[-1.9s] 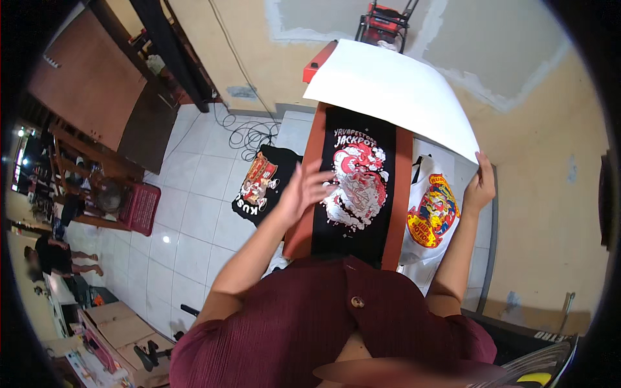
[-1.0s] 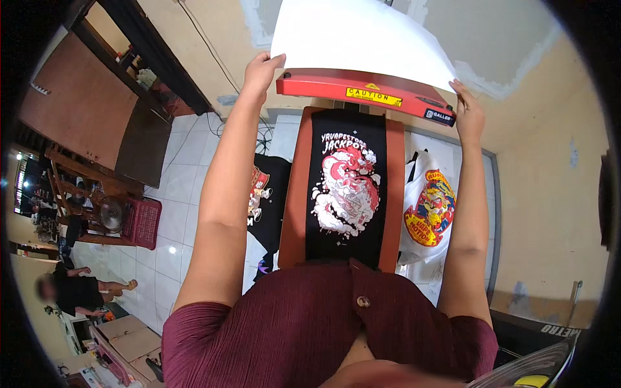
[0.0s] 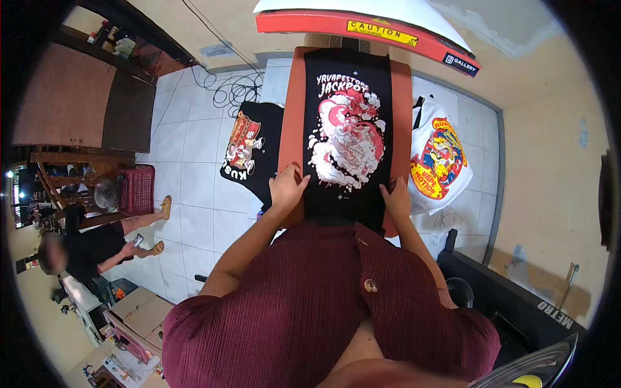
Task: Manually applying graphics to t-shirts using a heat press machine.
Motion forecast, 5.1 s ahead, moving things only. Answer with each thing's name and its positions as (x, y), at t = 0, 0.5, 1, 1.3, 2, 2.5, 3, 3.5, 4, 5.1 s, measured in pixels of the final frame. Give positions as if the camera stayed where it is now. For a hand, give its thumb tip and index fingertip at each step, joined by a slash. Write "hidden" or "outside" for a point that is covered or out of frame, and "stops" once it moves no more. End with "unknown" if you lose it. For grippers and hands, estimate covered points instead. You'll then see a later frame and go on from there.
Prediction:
white cover sheet: (374, 8) (374, 8) (374, 8) (374, 8) (374, 8) outside (537, 75) (393, 147) (339, 139) (343, 135)
black shirt panel with pink dragon print: (346, 139) (348, 140) (347, 140) (347, 140) (346, 137) (341, 59) stops
left hand: (306, 178)/(296, 174) (300, 178)/(296, 177) (304, 197)/(296, 193) (295, 199)/(296, 195) (287, 218)/(282, 212) (286, 230)/(282, 225) (291, 215)/(283, 202) (290, 204)/(287, 193) (298, 207)/(295, 190) (301, 208)/(299, 191)
right hand: (384, 185)/(394, 183) (391, 184)/(394, 183) (390, 197)/(395, 196) (394, 201)/(397, 198) (439, 150)/(444, 146) (400, 16)/(396, 2) (584, 132)/(596, 135) (440, 161)/(437, 159) (395, 141)/(402, 136) outside

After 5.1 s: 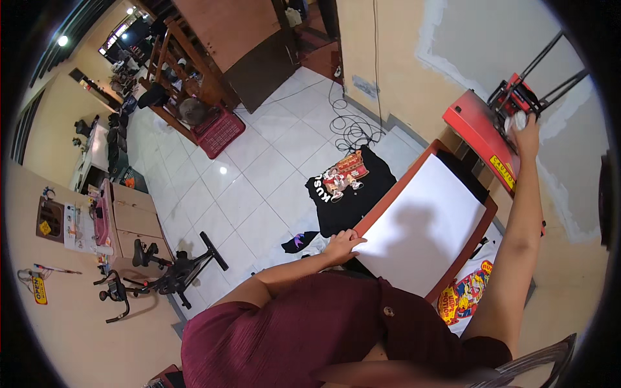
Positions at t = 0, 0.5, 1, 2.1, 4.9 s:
crumpled white cloth: (517, 123) (399, 260) (419, 187) (506, 187) (486, 160)
orange sliding heat press platen: (421, 223) (421, 223) (421, 223) (421, 223) (445, 207)
left hand: (356, 255)/(365, 241) (370, 261)/(384, 246) (367, 261)/(380, 247) (372, 254)/(385, 238) (414, 199)/(409, 204)
right hand: (514, 122)/(530, 114) (392, 271)/(407, 252) (420, 196)/(429, 181) (499, 209)/(525, 191) unknown

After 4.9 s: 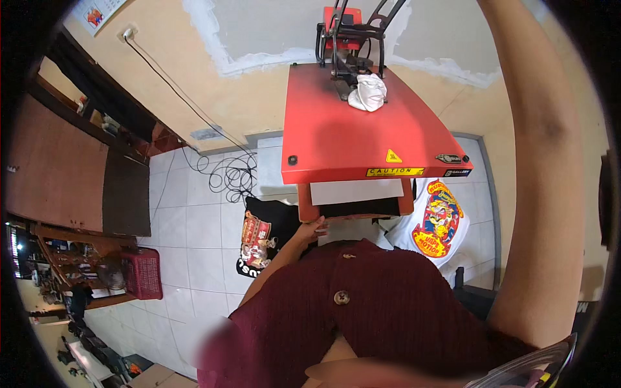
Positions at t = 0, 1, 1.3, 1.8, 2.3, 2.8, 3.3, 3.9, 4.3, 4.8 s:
red heat press lid with lever: (361, 121) (349, 139) stops
left hand: (324, 217)/(324, 220) (311, 189)/(311, 175) (354, 188)/(349, 166) (356, 191)/(350, 168) (351, 185)/(345, 168) (282, 194)/(277, 188) (294, 210)/(304, 208) (296, 218)/(301, 215) (293, 211)/(300, 212) (298, 209)/(304, 209)
right hand: outside (368, 172)/(376, 170) (366, 178)/(373, 174) (366, 178)/(372, 176) (367, 176)/(372, 174) stops

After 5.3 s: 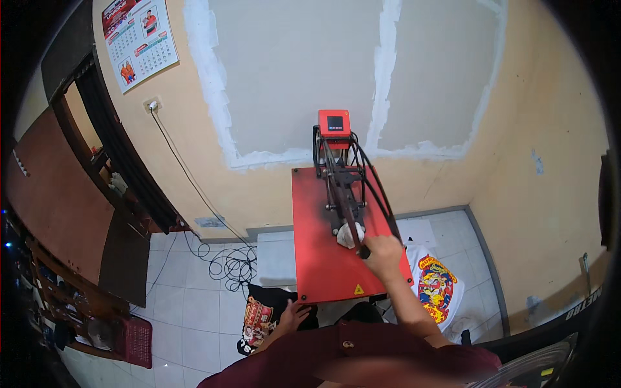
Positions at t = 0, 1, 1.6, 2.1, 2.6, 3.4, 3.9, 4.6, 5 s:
white cover sheet: hidden hidden (352, 274) (352, 274) (352, 274) (352, 274) (352, 274) (416, 283) (481, 200)
red heat press lid with lever: (343, 233) hidden hidden (359, 229) stops
orange sliding heat press platen: hidden (348, 294) (346, 288) (349, 285) (344, 281) (349, 298) (354, 317) (349, 319) (351, 315)
left hand: (291, 298)/(303, 298) (307, 302)/(301, 303) (305, 303)/(298, 302) (305, 297)/(298, 297) (307, 290)/(297, 292) (308, 347)/(298, 343) (310, 366)/(302, 363) stops

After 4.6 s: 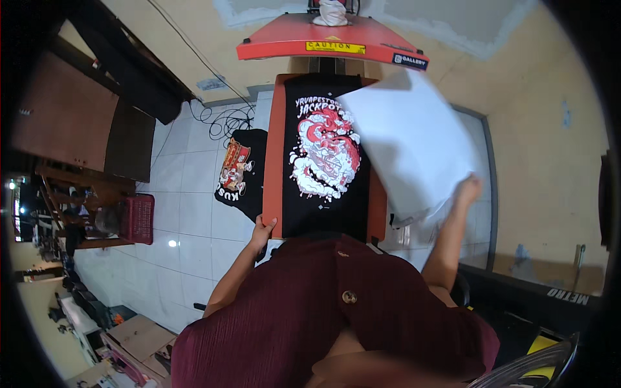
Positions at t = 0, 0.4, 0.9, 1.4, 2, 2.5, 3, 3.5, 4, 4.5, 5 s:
white cover sheet: (412, 144) (472, 12) (324, 18) (342, 63) (338, 7) (337, 17) (351, 20) stops
black shirt panel with pink dragon print: (326, 155) (326, 155) (326, 155) (326, 155) (326, 155) (326, 155) (326, 155) (328, 153) (361, 171) (458, 170) (480, 152)
left hand: (276, 216)/(271, 213) (279, 215)/(272, 210) (281, 216)/(274, 211) (275, 204)/(269, 198) (158, 20)/(193, 5) (258, 22)/(256, 25) (267, 165)/(261, 167) (298, 201)/(290, 196) (289, 195)/(289, 188) (461, 88)/(462, 84) (449, 105)/(446, 100)
right hand: (471, 176)/(471, 175) (518, 122)/(526, 113) (441, 35)/(437, 26) (454, 73)/(448, 70) (480, 41)/(474, 36) (430, 47)/(424, 41) (403, 175)/(406, 177) (362, 198)/(367, 198) (404, 209)/(419, 203) (530, 143)/(537, 142) (518, 193)/(526, 199)

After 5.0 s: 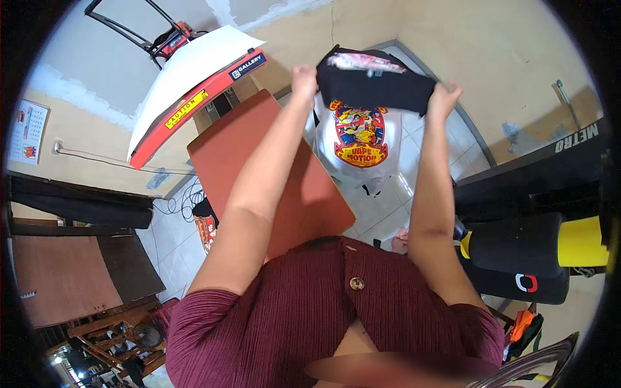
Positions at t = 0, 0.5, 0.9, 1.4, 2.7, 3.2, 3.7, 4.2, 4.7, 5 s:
black shirt panel with pink dragon print: (374, 81) (341, 128) stops
black shirt panel with orange cartoon print: (206, 225) (206, 225) (206, 225) (197, 247) (170, 296) (269, 265) (223, 183) (243, 253) (303, 293) (262, 261)
left hand: (313, 68)/(309, 66) (303, 182)/(296, 171) (228, 263)/(225, 265) (254, 252)/(254, 259) (174, 269)/(176, 262) (198, 321)/(243, 301) (225, 237)/(211, 207) (172, 286)/(177, 272) outside (132, 344)/(136, 333)
right hand: (439, 83)/(452, 81) (373, 197)/(380, 190) (336, 168)/(335, 163) (306, 230)/(301, 225) (284, 220)/(283, 216) (234, 203)/(223, 235) (219, 226)/(211, 224) (313, 236)/(296, 217) (427, 253)/(421, 216) (360, 172)/(361, 160)

